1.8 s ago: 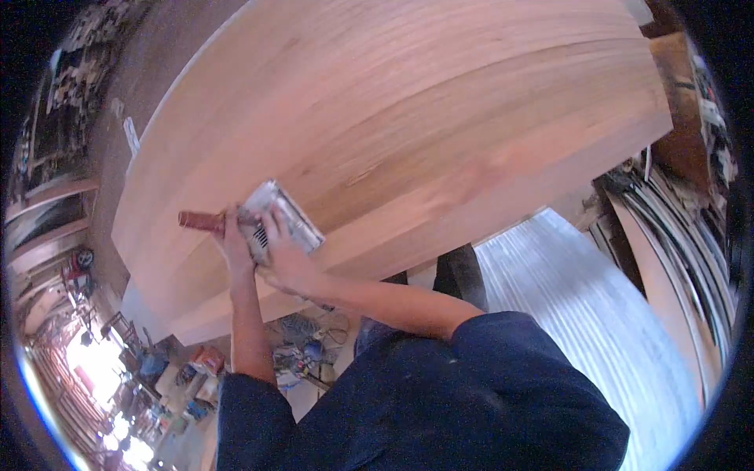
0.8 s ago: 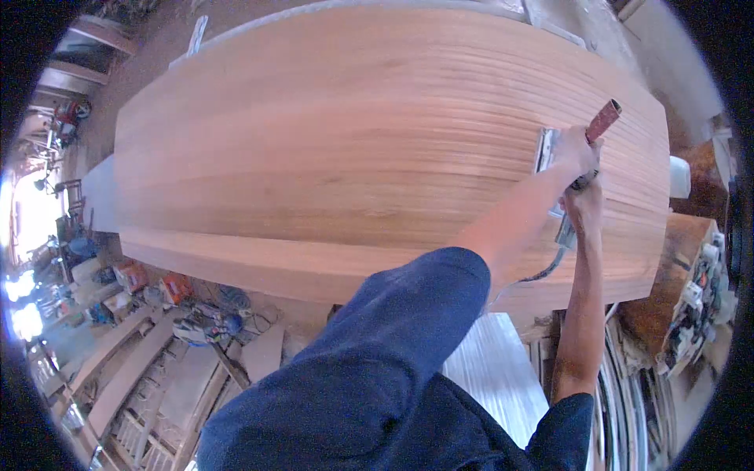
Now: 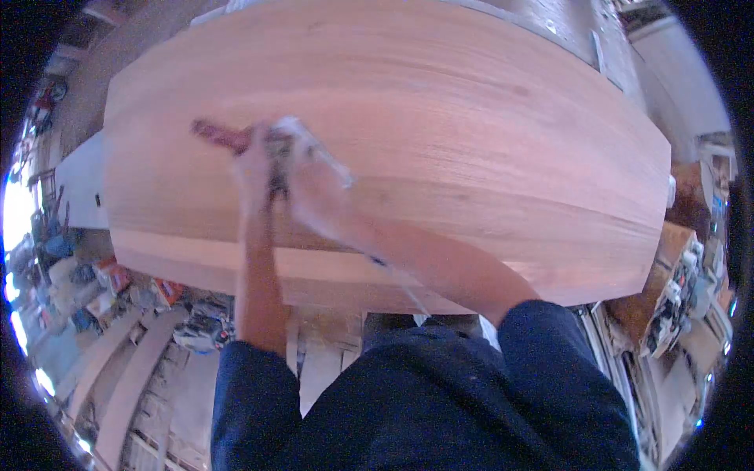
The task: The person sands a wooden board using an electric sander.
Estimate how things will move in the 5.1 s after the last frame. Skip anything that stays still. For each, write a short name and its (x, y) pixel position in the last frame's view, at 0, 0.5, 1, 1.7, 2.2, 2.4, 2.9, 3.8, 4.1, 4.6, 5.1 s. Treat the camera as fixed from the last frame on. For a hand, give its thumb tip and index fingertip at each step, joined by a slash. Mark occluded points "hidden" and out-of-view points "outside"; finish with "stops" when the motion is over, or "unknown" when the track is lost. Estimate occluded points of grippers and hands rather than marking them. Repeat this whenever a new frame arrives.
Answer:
grey electric sander: (295, 162) (206, 140) (407, 98) (620, 153) (603, 100) (553, 62) (282, 36) outside (489, 4) (608, 88) (638, 184)
rolled red sandpaper: (220, 134) (135, 125) (346, 27) (638, 106) (620, 52) (559, 3) outside outside outside (611, 63) (665, 152)
left hand: (263, 128)/(267, 131) (164, 107)/(174, 109) (383, 42)/(381, 49) (637, 128)/(627, 127) (618, 70)/(602, 64) (568, 25)/(551, 25) outside/(271, 7) outside outside (626, 63)/(621, 66) (659, 168)/(649, 160)
right hand: (294, 172)/(298, 149) (187, 156)/(201, 116) (395, 116)/(424, 74) (624, 151)/(621, 146) (604, 95)/(603, 97) (550, 56)/(555, 57) (264, 50)/(279, 32) outside (483, 12)/(504, 1) (610, 79)/(614, 82) (640, 175)/(639, 174)

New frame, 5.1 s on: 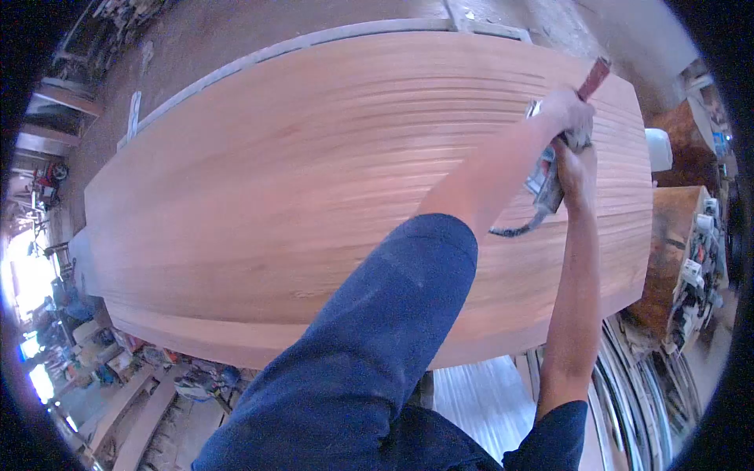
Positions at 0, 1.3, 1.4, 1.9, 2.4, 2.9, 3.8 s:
grey electric sander: (558, 153) (147, 265) (157, 280) (248, 280) (490, 293) (438, 364) (225, 367)
rolled red sandpaper: (593, 80) (103, 258) (112, 273) (174, 246) (490, 215) (471, 308) (173, 345)
left hand: (590, 111)/(574, 107) (117, 243)/(126, 246) (124, 255)/(133, 258) (203, 244)/(218, 246) (511, 249)/(514, 259) (480, 341)/(466, 333) (192, 342)/(200, 343)
right hand: (550, 137)/(555, 136) (134, 275)/(134, 250) (142, 289)/(141, 261) (232, 313)/(246, 266) (476, 304)/(505, 284) (427, 376)/(441, 360) (218, 389)/(231, 361)

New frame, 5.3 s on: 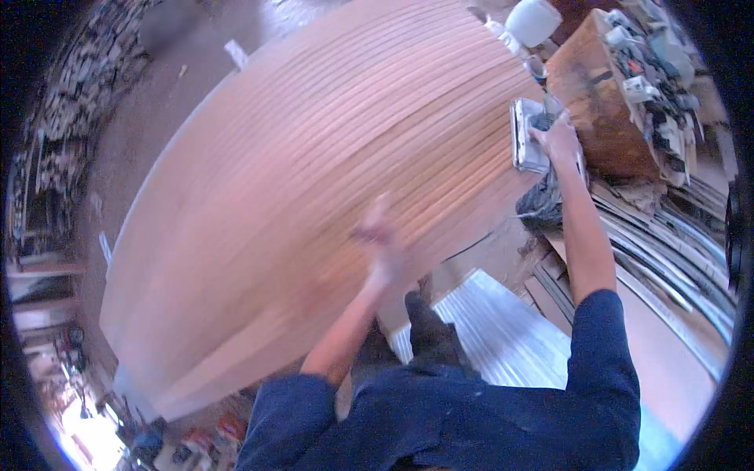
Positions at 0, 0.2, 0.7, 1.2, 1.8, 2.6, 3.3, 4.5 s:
grey electric sander: (536, 133) (509, 124) (326, 207) (242, 188) (393, 54) (282, 60) (164, 123) outside
rolled red sandpaper: (369, 234) (248, 264) (207, 224) (207, 228) (207, 229) (223, 219) (212, 218) (213, 210)
left hand: (391, 222)/(383, 200) (264, 249)/(251, 243) (217, 217)/(202, 207) (218, 224)/(207, 212) (220, 223)/(204, 208) (225, 217)/(218, 193) (216, 214)/(200, 194) (225, 196)/(209, 192)
right hand: (533, 124)/(568, 100) (503, 123)/(542, 97) (320, 222)/(344, 175) (249, 207)/(254, 165) (382, 52)/(425, 23) (281, 70)/(287, 26) (164, 126)/(164, 98) outside

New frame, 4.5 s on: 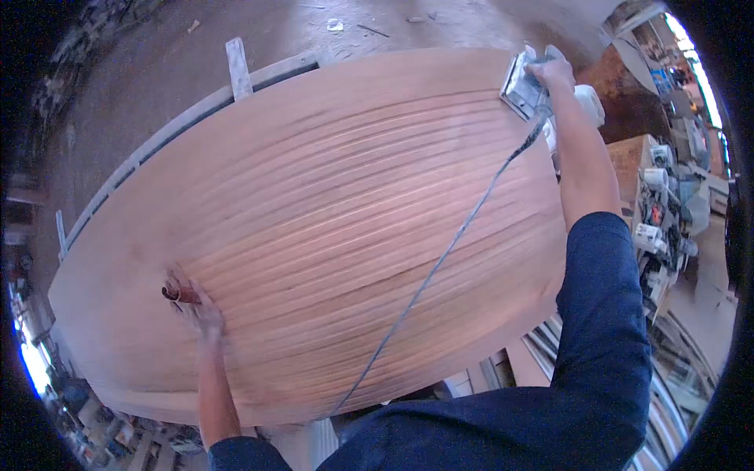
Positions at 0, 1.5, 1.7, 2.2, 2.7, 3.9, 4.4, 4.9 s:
grey electric sander: (530, 82) (446, 207) (516, 190) (577, 231) (473, 246) (501, 299) (574, 262) (497, 333)
rolled red sandpaper: (180, 294) (206, 302) (208, 314) (206, 317) (208, 303) (208, 313) (205, 319) (217, 311)
left hand: (195, 281)/(176, 267) (224, 303)/(206, 284) (225, 311)/(208, 290) (226, 311)/(209, 289) (226, 309)/(210, 292) (221, 317)/(205, 297) (225, 315)/(207, 293) (235, 317)/(219, 293)
right hand: (527, 69)/(553, 62) (442, 220)/(494, 177) (508, 191)/(557, 168) (577, 221)/(614, 224) (460, 257)/(514, 225) (492, 303)/(550, 289) (574, 256)/(608, 257) (489, 343)/(546, 325)

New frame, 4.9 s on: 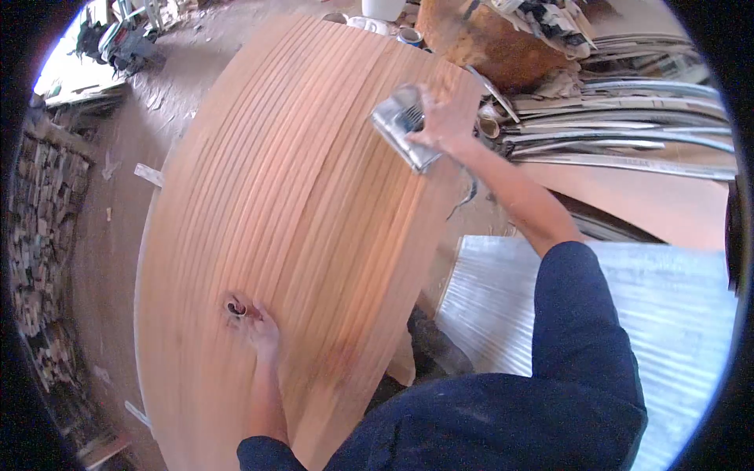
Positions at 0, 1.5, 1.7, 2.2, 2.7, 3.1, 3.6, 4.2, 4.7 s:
grey electric sander: (406, 125) (438, 96) (452, 71) (472, 108) (423, 254) (386, 350) (452, 113) (418, 106) (344, 296)
rolled red sandpaper: (242, 310) (262, 323) (258, 326) (262, 324) (267, 302) (268, 305) (263, 323) (261, 317) (305, 293)
left hand: (257, 304)/(233, 294) (268, 307)/(255, 288) (268, 307)/(253, 288) (268, 307)/(256, 289) (276, 310)/(255, 290) (276, 309)/(253, 289) (267, 307)/(254, 289) (270, 306)/(257, 287) (333, 303)/(307, 276)
right hand: (411, 137)/(428, 84) (433, 103)/(452, 59) (444, 68)/(467, 45) (463, 97)/(503, 73) (416, 253)/(471, 218) (377, 355)/(427, 324) (442, 103)/(485, 78) (412, 97)/(441, 66) (320, 306)/(344, 262)

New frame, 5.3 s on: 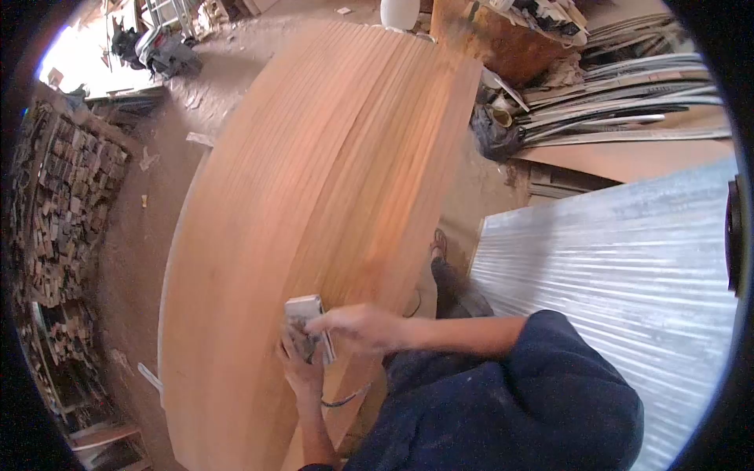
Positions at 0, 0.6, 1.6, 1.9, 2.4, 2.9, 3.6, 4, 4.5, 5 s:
grey electric sander: (306, 330) (407, 115) (360, 171) (337, 212) (394, 43) (390, 38) (274, 247) (296, 148) (381, 25) (348, 47)
left hand: (321, 346)/(287, 327) (413, 129)/(398, 100) (369, 188)/(349, 165) (343, 228)/(319, 208) (403, 48)/(389, 35) (398, 37)/(389, 19) (280, 265)/(255, 249) (300, 159)/(279, 143) (387, 26)/(382, 9) (351, 49)/(347, 27)
right hand: (336, 336)/(313, 327) (459, 79)/(459, 68) (453, 56)/(463, 49) stops

